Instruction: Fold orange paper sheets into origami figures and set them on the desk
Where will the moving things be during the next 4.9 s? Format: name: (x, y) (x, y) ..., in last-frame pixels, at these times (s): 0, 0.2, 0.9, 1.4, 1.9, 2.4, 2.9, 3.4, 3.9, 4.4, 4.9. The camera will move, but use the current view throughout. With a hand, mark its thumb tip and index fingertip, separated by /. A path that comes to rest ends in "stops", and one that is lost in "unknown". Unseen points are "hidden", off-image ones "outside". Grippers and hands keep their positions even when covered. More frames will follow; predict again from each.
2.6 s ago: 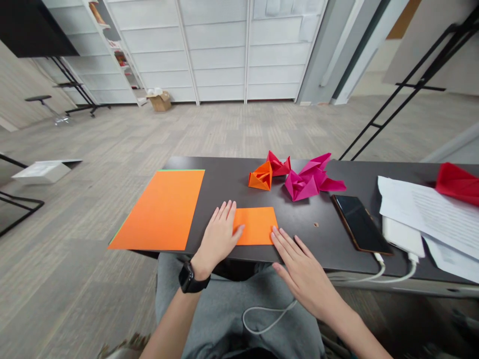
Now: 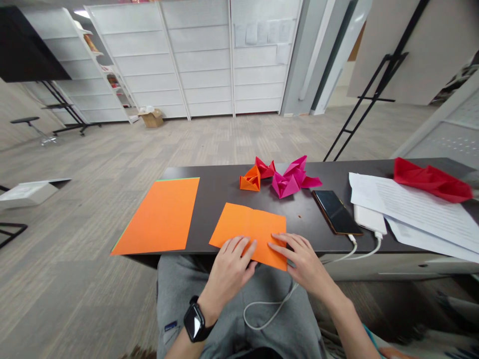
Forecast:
folded orange paper sheet: (250, 234) (249, 229) (248, 226) (242, 222) (242, 221) (241, 221) (241, 222) (241, 222) (246, 226) (242, 221) (241, 216)
left hand: (252, 260)/(256, 243) (246, 254)/(251, 244) (240, 249)/(245, 240) (234, 244)/(235, 242) (231, 246)/(233, 244) (228, 248)/(234, 242) (228, 249)/(233, 242) (228, 250)/(233, 240) (233, 252)/(237, 246) (233, 236)/(235, 232) (237, 226)/(239, 224)
right hand: (291, 258)/(268, 246) (278, 259)/(263, 246) (269, 256)/(259, 248) (262, 242)/(260, 246) (258, 231)/(268, 241) (259, 227)/(255, 219) (261, 229)/(256, 217) (265, 231)/(259, 223) (260, 259)/(247, 245) (257, 240)/(251, 239) (258, 228)/(258, 231)

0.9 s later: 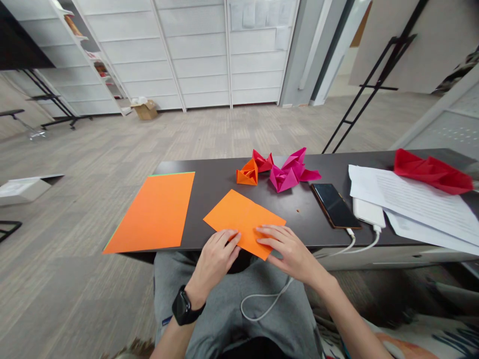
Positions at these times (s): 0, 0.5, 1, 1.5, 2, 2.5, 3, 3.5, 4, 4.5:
folded orange paper sheet: (245, 222) (239, 218) (239, 217) (238, 217) (237, 218) (238, 218) (243, 222) (238, 217) (238, 212) (241, 210)
left hand: (237, 246)/(242, 237) (231, 241)/(231, 238) (227, 243)/(230, 241) (225, 245)/(231, 239) (225, 246)/(229, 239) (225, 247)/(230, 237) (229, 249)/(234, 243) (230, 233)/(231, 228) (234, 223)/(236, 220) (234, 229)/(239, 223)
right hand: (267, 252)/(256, 244) (260, 238)/(257, 243) (255, 227)/(265, 238) (256, 223)/(253, 215) (258, 225)/(254, 213) (263, 227)/(256, 219) (257, 256)/(244, 242) (255, 236)/(248, 236) (255, 224)/(255, 227) (255, 221)/(250, 215)

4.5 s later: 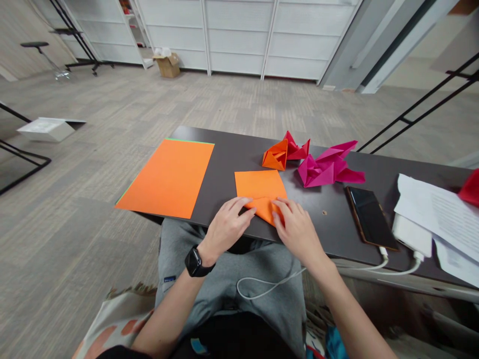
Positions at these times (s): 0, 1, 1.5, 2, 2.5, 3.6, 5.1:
left hand: (251, 217)/(257, 212) (258, 227)/(263, 211) (257, 227)/(264, 216) (259, 230)/(269, 216) (264, 234)/(270, 217) (262, 234)/(270, 219) (262, 240)/(264, 219)
right hand: (276, 213)/(270, 205) (273, 220)/(273, 210) (273, 221)/(273, 211) (274, 221)/(274, 212) (273, 221)/(273, 210) (272, 248)/(262, 222) (270, 250)/(265, 224)

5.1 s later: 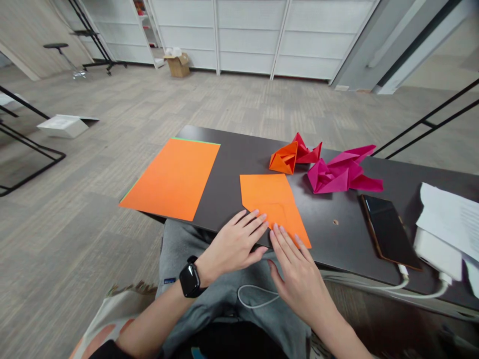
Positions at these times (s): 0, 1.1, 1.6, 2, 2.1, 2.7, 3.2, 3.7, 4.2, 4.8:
folded orange paper sheet: (272, 204) (272, 205) (266, 214) (262, 219) (258, 222) (258, 224) (256, 224) (259, 225) (258, 233) (259, 222)
left hand: (266, 249)/(269, 226) (268, 250)/(273, 227) (265, 258)/(277, 244) (260, 258)/(277, 249) (259, 260)/(277, 252) (264, 236)/(270, 228) (261, 228)/(267, 224) (270, 246)/(278, 236) (234, 257)/(247, 240) (242, 247)/(254, 240)
right hand: (275, 260)/(270, 232) (300, 287)/(291, 259) (281, 262)/(277, 236) (308, 244)/(307, 227) (301, 241)/(302, 229) (302, 236)/(300, 230) (301, 236)/(298, 228) (306, 237)/(296, 228) (283, 256)/(275, 242) (281, 253)/(268, 237)

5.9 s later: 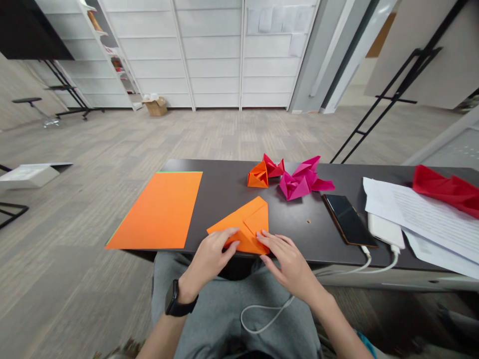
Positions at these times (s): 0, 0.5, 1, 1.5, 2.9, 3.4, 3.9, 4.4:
left hand: (235, 242)/(238, 232) (238, 237)/(242, 231) (238, 272)/(250, 269) (246, 245)/(248, 225) (245, 252)/(244, 235) (244, 252)/(242, 232) (232, 229)/(234, 222) (235, 226)/(236, 219)
right hand: (264, 256)/(255, 239) (265, 257)/(257, 233) (264, 267)/(254, 254) (263, 264)/(254, 254) (254, 247)/(247, 236) (255, 247)/(245, 234) stops

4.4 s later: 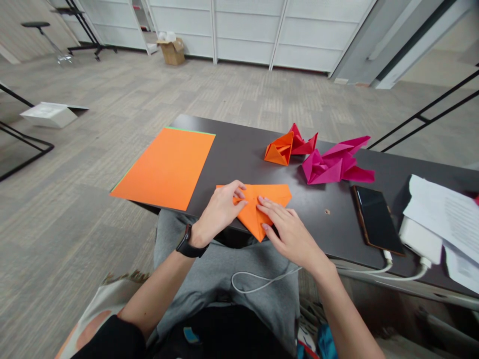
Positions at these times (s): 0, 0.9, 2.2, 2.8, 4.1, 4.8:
left hand: (244, 200)/(247, 193) (244, 204)/(244, 206) (248, 200)/(246, 204) (248, 200)/(246, 205) (248, 199)/(245, 205) (249, 214)/(252, 212)

